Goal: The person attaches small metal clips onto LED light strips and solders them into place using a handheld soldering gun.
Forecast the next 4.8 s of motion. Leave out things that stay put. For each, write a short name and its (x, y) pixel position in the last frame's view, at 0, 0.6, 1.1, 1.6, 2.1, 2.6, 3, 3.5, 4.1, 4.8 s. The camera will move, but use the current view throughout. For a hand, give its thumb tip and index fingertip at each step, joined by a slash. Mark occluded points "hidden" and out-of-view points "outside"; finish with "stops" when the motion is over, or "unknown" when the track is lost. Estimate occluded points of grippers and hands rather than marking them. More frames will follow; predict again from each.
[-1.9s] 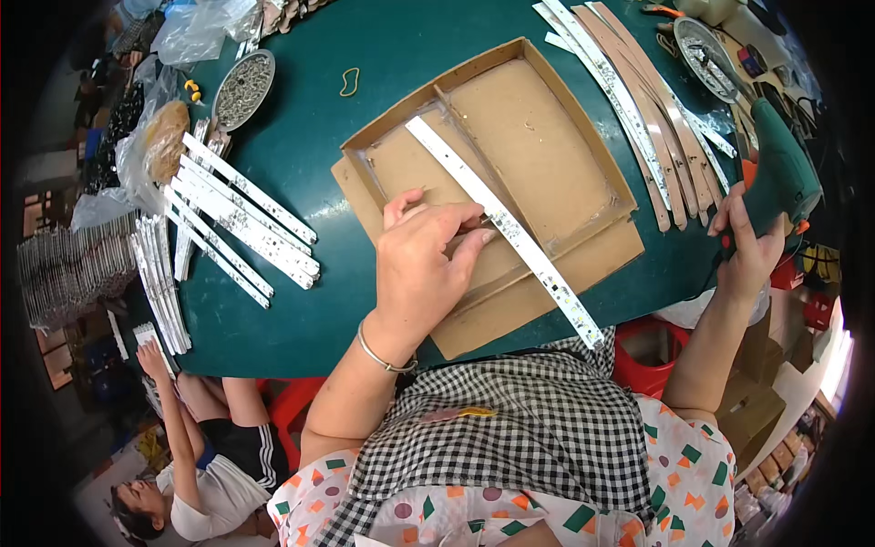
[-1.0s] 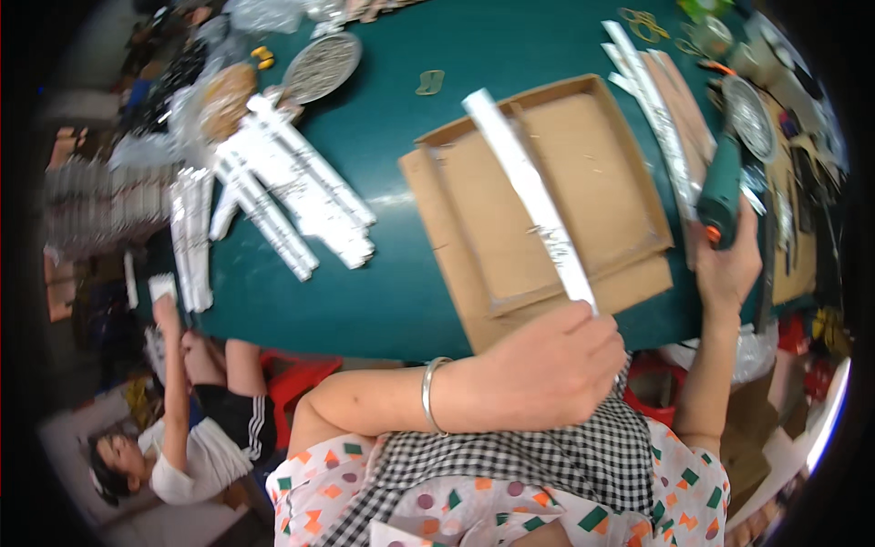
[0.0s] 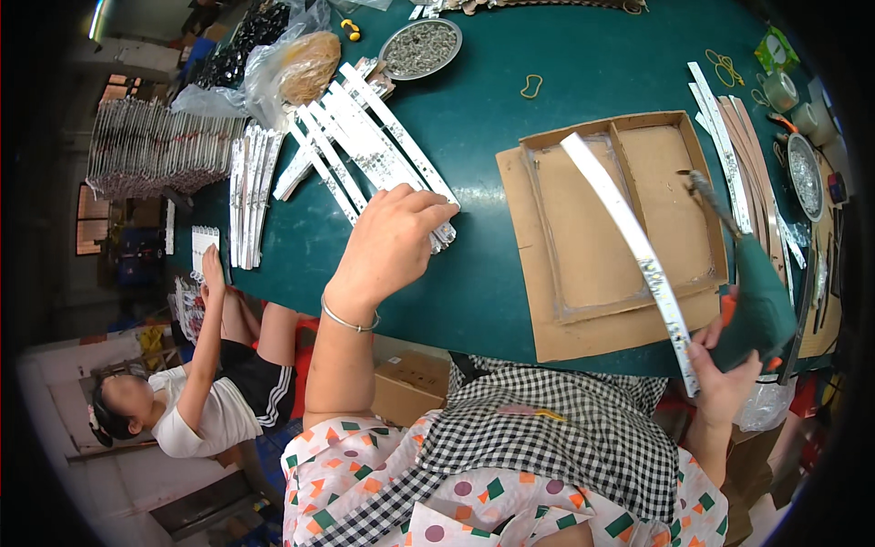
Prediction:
green soldering gun: (756, 290) (725, 291) (734, 286) (731, 298) (746, 279) (722, 254) (711, 259) (732, 265) (757, 304) (736, 328)
white LED strip: (647, 260) (624, 259) stops
small metal clip: hidden hidden hidden (556, 151) (602, 226) (655, 296) (646, 304) (598, 250) (603, 250) (605, 251)
left hand: (425, 230)/(449, 212) (535, 151)/(537, 150) (542, 163)/(542, 158) (553, 161)/(556, 145) (593, 218)/(596, 214) (643, 296)/(647, 288) (638, 311)/(641, 301) (588, 249)/(586, 245) (595, 251)/(593, 246) (592, 254)/(594, 251)
right hand: (691, 347)/(729, 290) (666, 336)/(692, 305) (671, 337)/(703, 303) (666, 342)/(700, 311) (681, 325)/(703, 300) (662, 315)/(682, 278) (651, 307)/(663, 275) (672, 310)/(689, 284) (695, 356)/(730, 294) (696, 386)/(718, 328)

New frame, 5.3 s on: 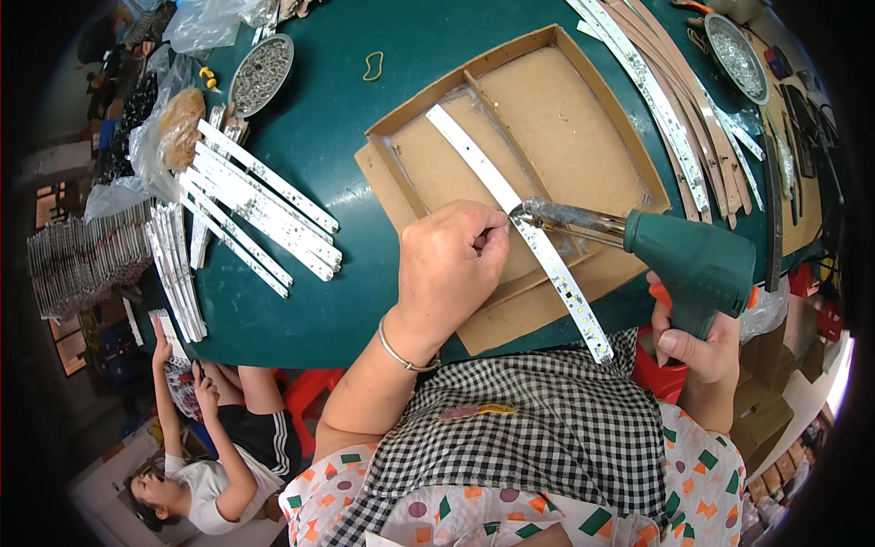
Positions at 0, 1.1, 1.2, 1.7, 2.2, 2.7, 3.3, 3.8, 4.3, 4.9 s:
green soldering gun: (686, 257) (744, 200) (748, 197) (739, 187) (735, 187) (739, 199) (732, 222) (698, 215) (675, 198) (690, 181)
white LED strip: (268, 208) (268, 208) (268, 208) (268, 208) (268, 208) (257, 205) (489, 152) (494, 157) stops
white LED strip: (528, 224) (516, 214) (512, 200) (208, 279) (220, 267) (227, 272) stops
left hand: (494, 224)/(496, 220) (570, 339)/(587, 313) (570, 348)/(581, 325) (265, 303)/(271, 288) (260, 288)/(258, 272) (339, 273)/(345, 253) (531, 328)/(536, 310) (470, 160)/(468, 144) (471, 152)/(470, 148) (470, 151)/(471, 148)
right hand: (659, 340)/(664, 279) (716, 301)/(697, 211) (719, 300)/(703, 211) (710, 286)/(699, 198) (702, 290)/(695, 200) (706, 293)/(700, 207) (689, 318)/(686, 230) (653, 305)/(658, 222) (633, 294)/(642, 207) (653, 281)/(652, 201)

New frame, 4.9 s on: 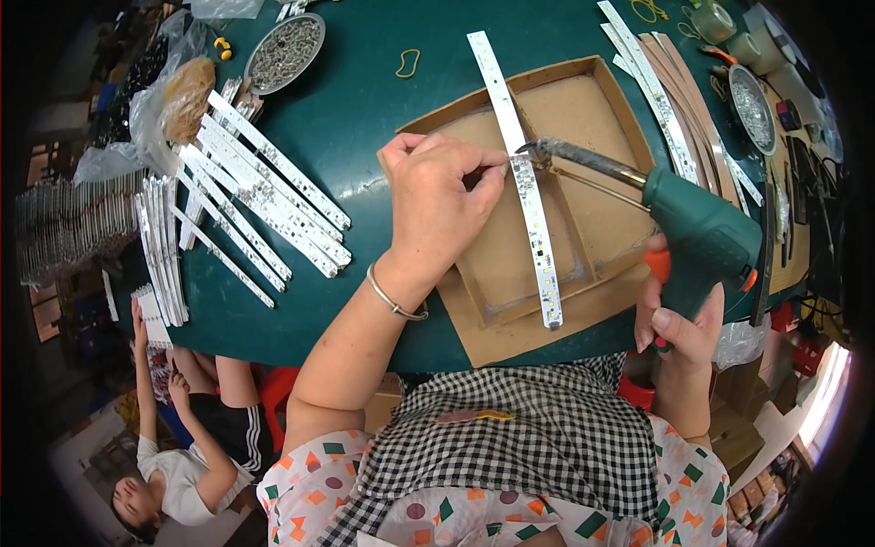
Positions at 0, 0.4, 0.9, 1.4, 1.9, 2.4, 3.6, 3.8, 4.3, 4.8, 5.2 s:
green soldering gun: (699, 223) (694, 219) (717, 216) (791, 216) (718, 153) (770, 183) (697, 290) (713, 269) (660, 222) (655, 219) (666, 222)
white LED strip: (525, 176) (525, 176) (525, 176) (496, 170) (455, 195) (203, 242) (227, 244) stops
small metal clip: hidden hidden hidden hidden hidden hidden hidden hidden (567, 282) (585, 291) (565, 282)
left hand: (495, 166)/(498, 163) (497, 165)/(499, 162) (489, 172)/(491, 158) (550, 336)/(575, 317) (524, 348)/(530, 329) (273, 301)/(285, 288) (411, 151)/(412, 151) (410, 154)/(412, 156) (552, 295)/(552, 262) (570, 305)/(575, 284) (551, 290)/(549, 279)
right hand: (656, 311)/(660, 236) (655, 306)/(658, 236) (677, 307)/(672, 224) (720, 247)/(752, 195) (700, 186)/(731, 155) (717, 204)/(741, 171) (621, 327)/(657, 278) (635, 312)/(679, 252) (594, 295)/(609, 255) (590, 291)/(598, 268) (598, 291)/(608, 268)

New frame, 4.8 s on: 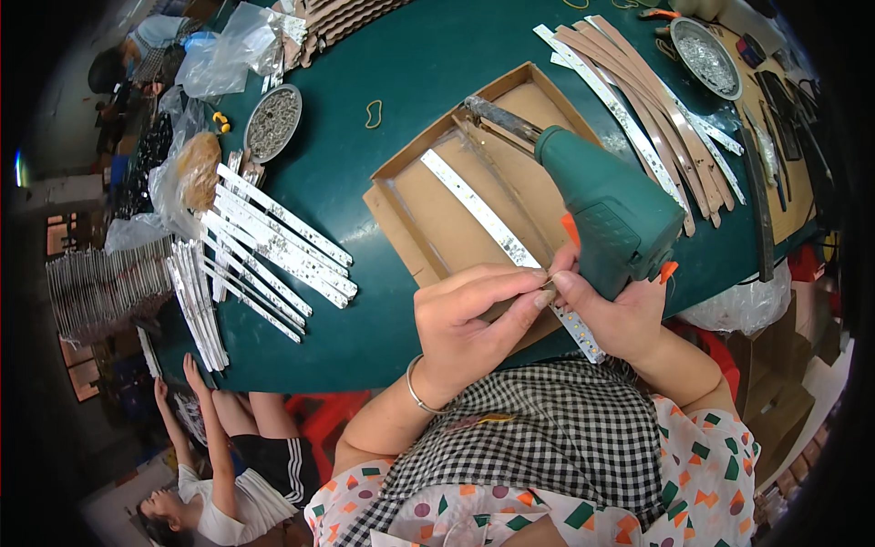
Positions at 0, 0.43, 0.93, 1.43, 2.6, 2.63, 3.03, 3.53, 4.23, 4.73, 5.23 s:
green soldering gun: (606, 198) (618, 197) (661, 197) (683, 227) (670, 255) (669, 252) (702, 227) (719, 216) (733, 190) (713, 183) (717, 181)
white LED strip: (517, 252) (517, 252) (517, 252) (517, 252) (517, 252) (517, 252) (517, 252) (517, 252) (418, 222) (252, 308) (253, 309)
small metal clip: (548, 280) (530, 276) (502, 243) (503, 244) (504, 244) (504, 245) (504, 244) (501, 245) hidden hidden hidden
left hand: (542, 296)/(537, 276) (523, 287)/(519, 277) (491, 249)/(488, 243) (491, 253)/(490, 249) (493, 253)/(495, 252) (493, 253)/(496, 252) (492, 251)/(495, 250) (479, 267)/(476, 251) (505, 376)/(507, 350) (282, 348)/(287, 338) (270, 340)/(271, 328)
right hand: (557, 279)/(561, 257) (566, 278)/(571, 255) (605, 282)/(617, 209) (644, 312)/(656, 234) (649, 336)/(647, 282) (649, 336)/(647, 282) (684, 316)/(673, 240) (697, 312)/(678, 232) (711, 286)/(697, 206) (692, 281)/(682, 201) (697, 281)/(688, 202)

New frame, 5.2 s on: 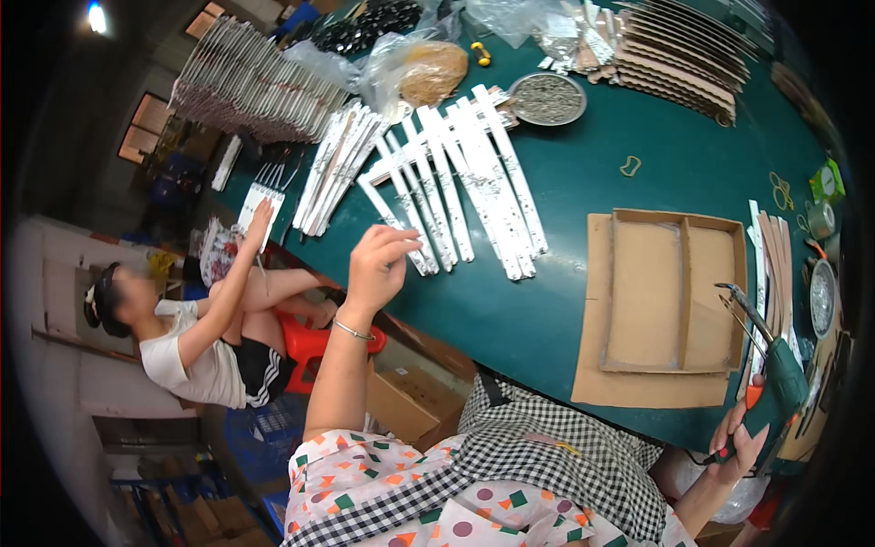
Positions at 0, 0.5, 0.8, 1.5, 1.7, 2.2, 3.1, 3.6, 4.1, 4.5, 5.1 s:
green soldering gun: (783, 372) (785, 389) (785, 387) (795, 396) (800, 400) (813, 398) (760, 316) (760, 312) (739, 371) (687, 343) (758, 335)
white LED strip: (759, 290) (759, 290) (759, 290) (759, 290) (759, 290) (759, 290) (762, 278) (757, 269) (711, 338) (668, 331) (666, 328)
handful of small metal clips: hidden hidden (546, 102) (525, 69) (578, 91) (613, 262) stops
left hand: (401, 252)/(417, 244) (567, 102)/(553, 84) (565, 102)/(548, 90) (546, 62)/(534, 63) (599, 89)/(592, 91) (660, 260)/(666, 248) (648, 307)/(651, 296) (651, 283)/(654, 275) (620, 272)/(625, 265) stops
right hand: (740, 425)/(758, 377) (742, 432)/(759, 386) (744, 427)/(759, 386) (757, 432)/(772, 393) (761, 436)/(779, 398) (776, 403)/(799, 390) (746, 350)/(779, 322) (744, 344)/(774, 319) (694, 406)/(728, 377) (653, 387)/(688, 350) (732, 382)/(775, 343)

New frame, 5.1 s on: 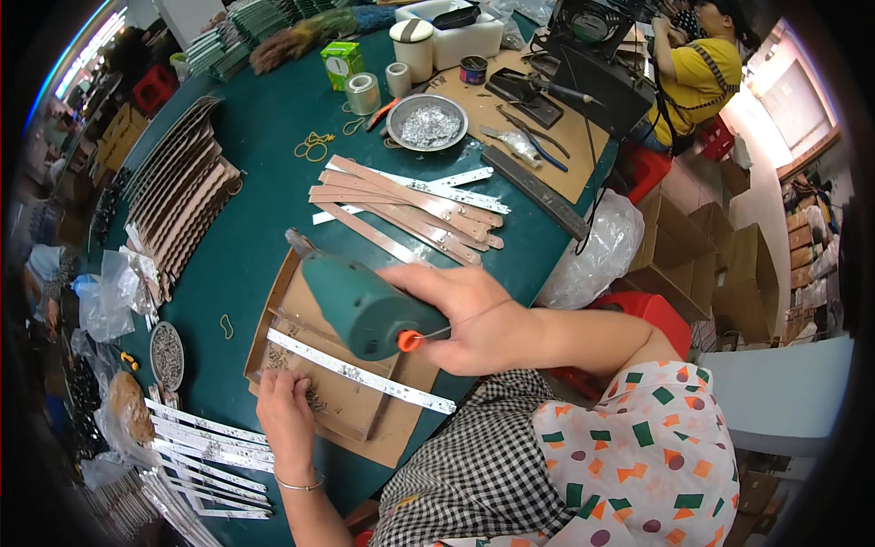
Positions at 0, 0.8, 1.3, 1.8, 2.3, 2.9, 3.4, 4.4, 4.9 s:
green soldering gun: (358, 304) (326, 347) (339, 336) (348, 337) (375, 300) (412, 284) (452, 273) (473, 272) (479, 270)
small metal clip: hidden (347, 393) (353, 388) (366, 389) (356, 377) (351, 367) (351, 366) (353, 364) (355, 360)
left hand: (299, 382)/(298, 378) (355, 399)/(345, 391) (352, 400)/(340, 389) (369, 395)/(356, 391) (352, 386)/(347, 381) (345, 376)/(343, 370) (347, 375)/(344, 371) (350, 373)/(346, 366) (351, 370)/(349, 364)
right hand: (401, 344)/(380, 274) (357, 389)/(326, 347) (365, 384)/(334, 344) (377, 384)/(350, 355) (389, 364)/(378, 341) (422, 353)/(404, 310) (459, 352)/(443, 283) (480, 348)/(463, 286) (486, 347)/(470, 288)

